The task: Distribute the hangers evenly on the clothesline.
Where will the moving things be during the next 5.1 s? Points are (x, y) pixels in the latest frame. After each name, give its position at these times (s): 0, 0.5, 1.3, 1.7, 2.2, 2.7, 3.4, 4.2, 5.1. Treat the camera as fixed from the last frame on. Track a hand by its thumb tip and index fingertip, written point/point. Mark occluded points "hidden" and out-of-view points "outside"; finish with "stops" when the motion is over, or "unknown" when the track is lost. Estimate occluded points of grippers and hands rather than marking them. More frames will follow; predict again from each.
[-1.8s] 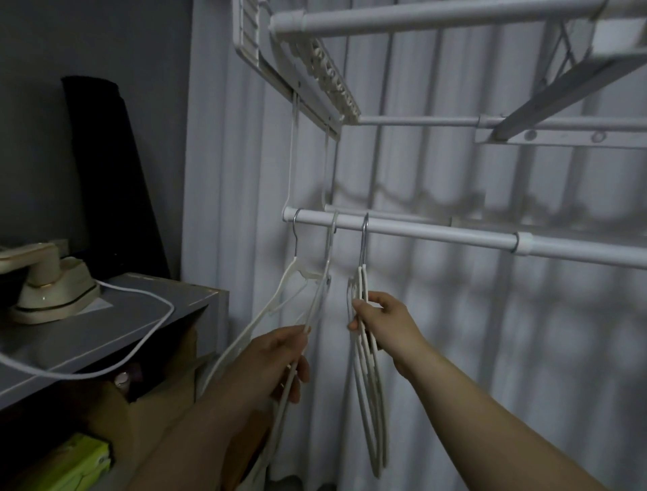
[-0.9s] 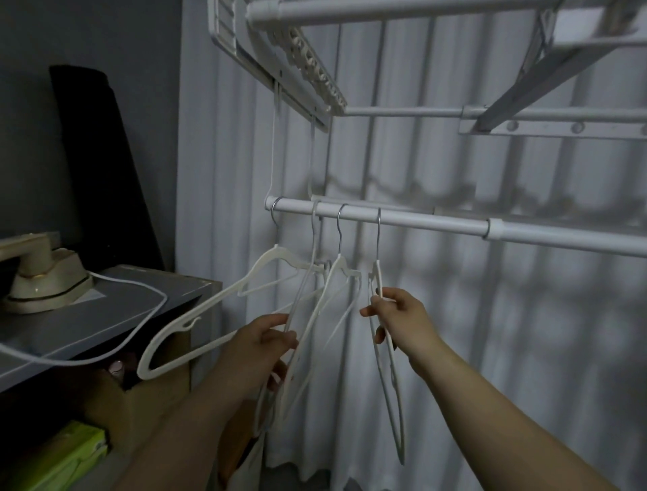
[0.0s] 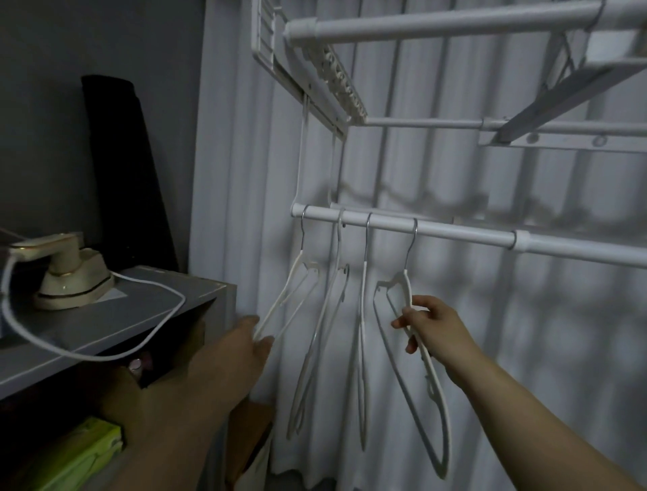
white plastic hanger: (285, 304) (269, 300) (286, 296) (286, 296) (286, 296) (281, 302) (265, 299) (264, 310) (264, 310)
gray wire hanger: (319, 339) (319, 339) (315, 309) (315, 310) (312, 308) (301, 335) (301, 335) (318, 314) (317, 328)
white plastic hanger: (363, 349) (363, 349) (363, 349) (363, 349) (363, 349) (327, 332) (341, 327) (373, 346) (364, 341)
white plastic hanger: (414, 364) (415, 367) (413, 365) (415, 365) (418, 363) (403, 338) stops
left hand: (269, 323)/(261, 314) (245, 314)/(242, 318) (301, 395)/(294, 383) (277, 349)/(272, 380) (283, 336)/(280, 364) (255, 332)/(261, 330) (222, 313)/(226, 308) (297, 341)/(294, 316) (301, 319)/(287, 299)
right hand: (401, 305)/(400, 296) (402, 306)/(401, 297) (403, 307)/(401, 298) (405, 309)/(403, 300) (406, 309)/(406, 299) (334, 283)/(350, 250) (325, 314)/(351, 287) (367, 323)/(370, 297) (361, 304)/(376, 285)

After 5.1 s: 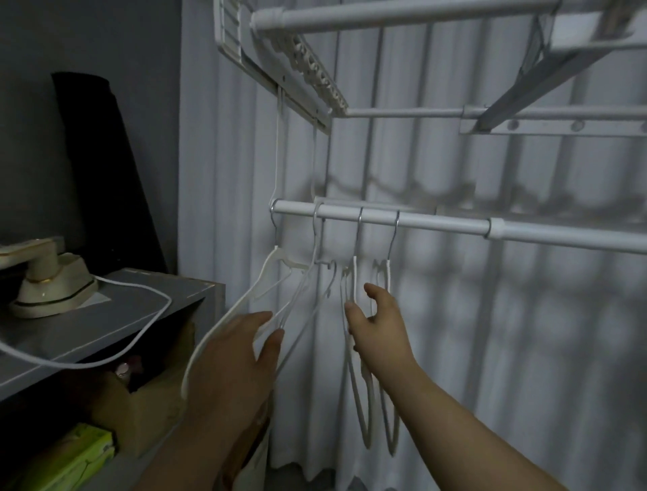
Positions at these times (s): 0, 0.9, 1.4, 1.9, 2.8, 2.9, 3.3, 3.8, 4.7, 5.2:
white plastic hanger: hidden outside outside outside outside (605, 366) (494, 338) (478, 327) (436, 328) (447, 330)
gray wire hanger: hidden hidden outside outside outside outside (561, 396) (540, 386) (500, 378) (518, 381)
left hand: (283, 317)/(269, 297) outside outside outside (600, 417)/outside (547, 409)/(571, 391) (455, 386)/(448, 353) (442, 385)/(439, 338) (408, 385)/(399, 345) (428, 396)/(407, 340)
right hand: (345, 299)/(361, 279) outside outside outside outside outside/(614, 324) (543, 321)/(518, 305) (514, 310)/(492, 297) (485, 306)/(465, 294) (499, 311)/(480, 298)

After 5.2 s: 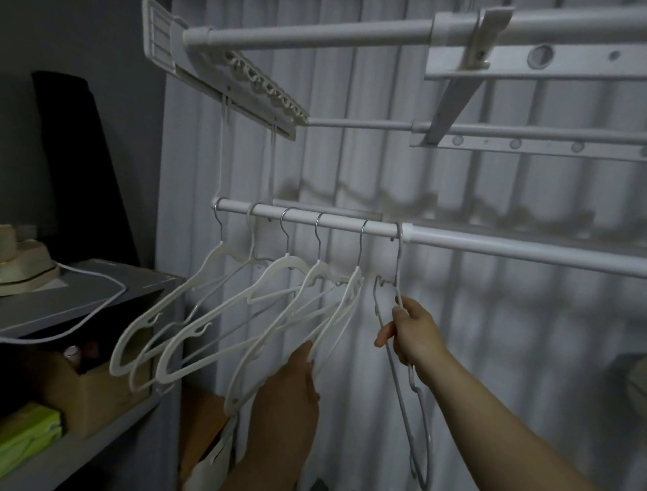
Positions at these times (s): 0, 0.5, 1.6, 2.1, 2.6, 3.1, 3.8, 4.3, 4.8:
white plastic hanger: (339, 319) (331, 323) (342, 344) stops
gray wire hanger: (404, 370) (389, 369) (397, 371) (370, 359) stops
gray wire hanger: hidden hidden hidden hidden hidden outside outside outside (564, 377)
left hand: (308, 376)/(300, 326) (301, 346)/(290, 314) (247, 344)/(252, 339) (289, 334)/(283, 316) outside outside outside outside (524, 425)/(524, 409)
right hand: (397, 306)/(388, 295) (387, 307)/(381, 295) (393, 307)/(383, 297) (407, 294)/(412, 290) outside outside outside outside (593, 365)/(572, 334)

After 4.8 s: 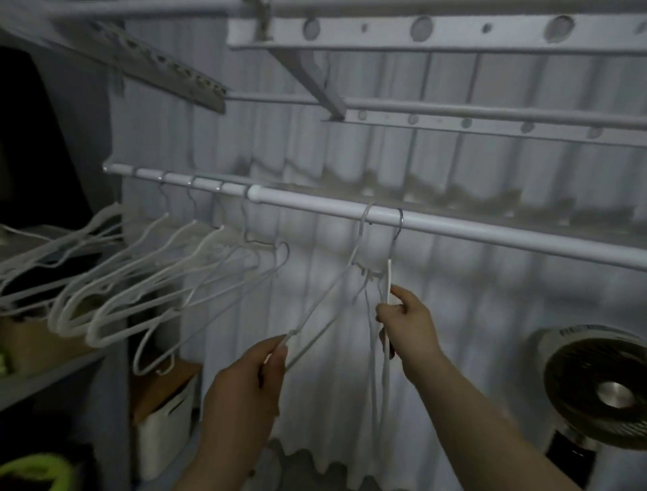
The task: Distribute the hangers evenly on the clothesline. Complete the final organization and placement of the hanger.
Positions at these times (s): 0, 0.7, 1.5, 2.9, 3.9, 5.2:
gray wire hanger: (326, 309) (240, 292) (247, 295) hidden hidden hidden
white plastic hanger: (382, 349) (294, 325) (303, 329) (286, 313) stops
white plastic hanger: hidden hidden hidden hidden outside (640, 388)
left hand: (277, 342)/(289, 333) (194, 322)/(205, 304) (198, 327)/(212, 306) (421, 353)/(424, 342) outside (563, 401)/(601, 402)
right hand: (380, 306)/(381, 283) (290, 281)/(294, 261) (301, 285)/(310, 261) (504, 307)/(500, 290) outside outside

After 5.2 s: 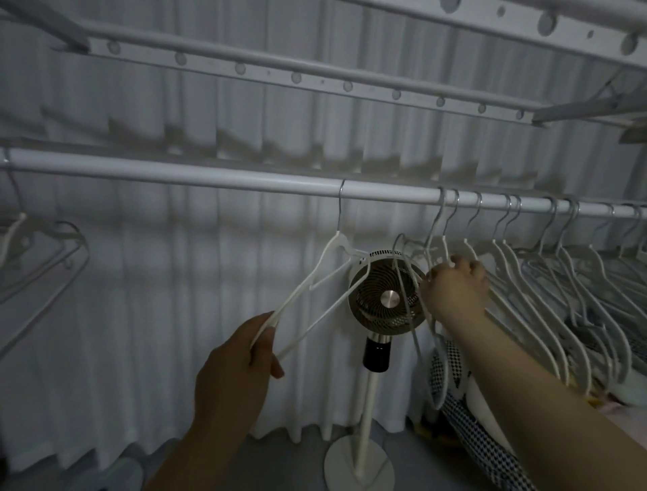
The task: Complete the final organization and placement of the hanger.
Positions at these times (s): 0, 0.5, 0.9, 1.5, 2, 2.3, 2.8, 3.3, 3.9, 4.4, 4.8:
white plastic hanger: (315, 292) (151, 292) outside outside outside outside outside stops
gray wire hanger: (423, 314) (314, 312) (183, 324) (149, 329) (172, 327) (174, 326) (103, 305) stops
white plastic hanger: hidden hidden hidden hidden hidden hidden hidden hidden (454, 302) (420, 301) (310, 296)
white plastic hanger: hidden hidden hidden hidden hidden hidden hidden hidden (487, 312) (431, 310) (321, 314)
left hand: (265, 320)/(280, 312) (120, 339)/(128, 324) outside outside outside outside outside (282, 316)/(288, 318) (504, 359)/(471, 329) (425, 344)/(435, 317) (277, 325)/(299, 315)
right hand: (424, 282)/(431, 274) (299, 263)/(314, 249) (151, 272)/(164, 250) (91, 269)/(100, 248) (118, 269)/(132, 248) (121, 268)/(139, 247) (106, 255)/(142, 238) (386, 232)/(376, 220) (472, 275)/(476, 257) (420, 268)/(417, 274) (321, 261)/(320, 276)

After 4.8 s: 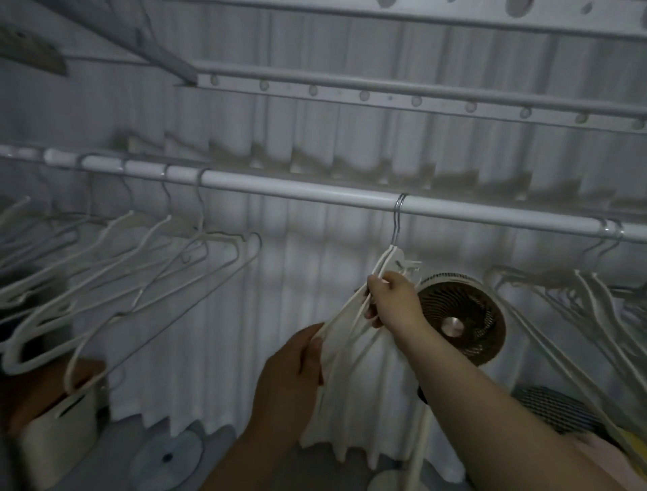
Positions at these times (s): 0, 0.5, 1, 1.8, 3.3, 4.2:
gray wire hanger: (167, 294) (167, 294) (167, 294) (167, 294) (183, 286) (48, 279)
white plastic hanger: (354, 309) (238, 290) (209, 283) (214, 279) (252, 309) (252, 309)
white plastic hanger: (364, 329) (255, 307) (237, 297) (271, 318) (277, 323) (288, 325)
left hand: (316, 331)/(337, 325) (164, 312)/(182, 294) (120, 309)/(136, 278) (144, 320)/(159, 300) (140, 308)/(154, 286) (159, 303)/(169, 295)
right hand: (369, 275)/(367, 290) (259, 261)/(265, 251) (237, 261)/(248, 247) (267, 258)/(283, 239) (268, 259)/(286, 240) (279, 260)/(292, 242)

